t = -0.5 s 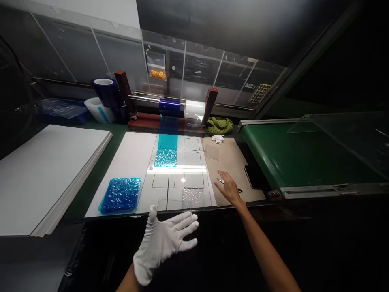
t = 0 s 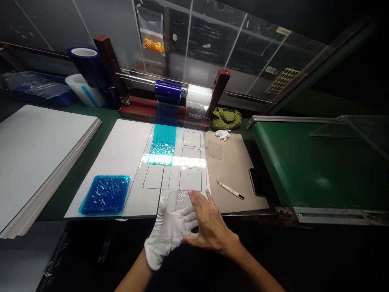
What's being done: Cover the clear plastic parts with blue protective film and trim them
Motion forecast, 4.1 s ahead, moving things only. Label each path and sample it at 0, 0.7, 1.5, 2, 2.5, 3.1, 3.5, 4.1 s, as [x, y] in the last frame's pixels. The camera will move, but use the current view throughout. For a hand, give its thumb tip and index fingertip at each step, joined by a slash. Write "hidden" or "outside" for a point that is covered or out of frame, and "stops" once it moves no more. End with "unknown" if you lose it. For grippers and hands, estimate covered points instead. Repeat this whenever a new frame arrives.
clear square plastic part: [187, 219] [188, 179] stops
clear square plastic part: [214, 149] [214, 149] [211, 150] [193, 191] [156, 275] [125, 279] outside outside
left hand: [164, 196]/[201, 200] [174, 216]/[191, 216] [184, 213]/[199, 214] [201, 244]/[175, 199] outside/[141, 238] outside/[152, 267] outside outside/[125, 280]
right hand: [185, 238]/[188, 191] [193, 185]/[192, 164] [206, 143]/[209, 139] [215, 174]/[211, 176] [197, 236]/[183, 231] [148, 279]/[150, 277] outside [163, 290]/outside

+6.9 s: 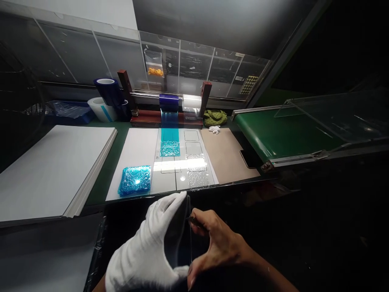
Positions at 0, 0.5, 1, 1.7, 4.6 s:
white-handled trimming knife: [196, 223] [195, 230] [193, 227] [230, 165] [232, 164]
clear square plastic part: [181, 235] [181, 234] [179, 226] [178, 204] [193, 148]
left hand: [187, 266]/[182, 196] [187, 275]/[184, 196] [188, 261]/[184, 191] [190, 193]/[165, 181] unknown
right hand: outside/[193, 234] outside/[193, 245] [176, 289]/[195, 241] [227, 164]/[225, 157] [187, 149]/[186, 151]

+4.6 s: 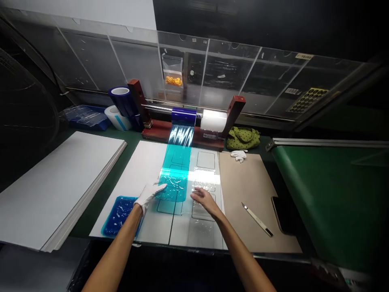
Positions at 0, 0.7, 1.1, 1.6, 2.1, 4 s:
white-handled trimming knife: [258, 220] [258, 220] [258, 220] [257, 216] [212, 219] [240, 262]
clear square plastic part: [204, 206] [204, 206] [204, 206] [204, 206] [204, 206] [173, 218]
blue protective film strip: hidden [169, 200] [171, 196] [171, 193] [174, 186] [174, 186]
right hand: [192, 195]/[193, 190] [164, 276]/[170, 282] [174, 267]/[178, 272] [253, 213]/[251, 211] [205, 216]/[201, 217] [236, 265]/[237, 267]

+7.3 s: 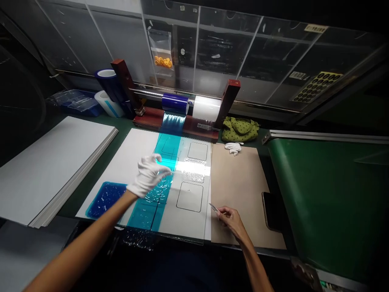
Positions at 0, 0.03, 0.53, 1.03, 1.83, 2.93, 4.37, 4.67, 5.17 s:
white-handled trimming knife: [221, 215] [221, 214] [221, 216] [205, 213] [149, 207] [174, 222] [175, 179] [189, 190] [173, 206]
right hand: [216, 212]/[215, 213] [216, 212]/[215, 213] [216, 215]/[215, 217] [204, 214]/[201, 205] [145, 206]/[138, 202] [176, 225]/[168, 214] [172, 178]/[165, 177] [190, 193]/[184, 188] [173, 209]/[173, 208]

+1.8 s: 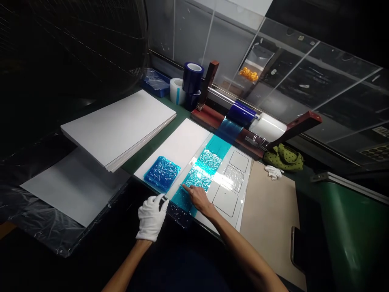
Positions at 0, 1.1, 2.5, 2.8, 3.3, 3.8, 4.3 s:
white-handled trimming knife: [193, 192] [218, 215] [217, 179] [228, 194] [213, 201] [226, 209] [235, 209]
clear square plastic part: [198, 179] [198, 179] [198, 179] [198, 179] [195, 183] [177, 176] [163, 173]
left hand: [167, 200]/[164, 196] [153, 173]/[152, 172] [193, 178]/[191, 169] [194, 177]/[187, 168] [190, 195]/[191, 192] [173, 186]/[168, 184] [161, 181]/[157, 181]
right hand: [190, 190]/[182, 184] [219, 218]/[211, 206] [216, 176]/[208, 172] [230, 196]/[223, 190] [214, 203]/[212, 203] [226, 208]/[225, 209] [236, 209]/[233, 207]

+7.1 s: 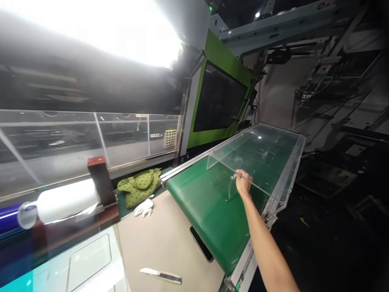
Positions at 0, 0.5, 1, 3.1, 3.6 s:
pair of clear plastic parts joined by a sprue: [238, 179] [132, 200] hidden hidden hidden
right hand: [238, 173]/[235, 172] [123, 213]/[123, 189] unknown

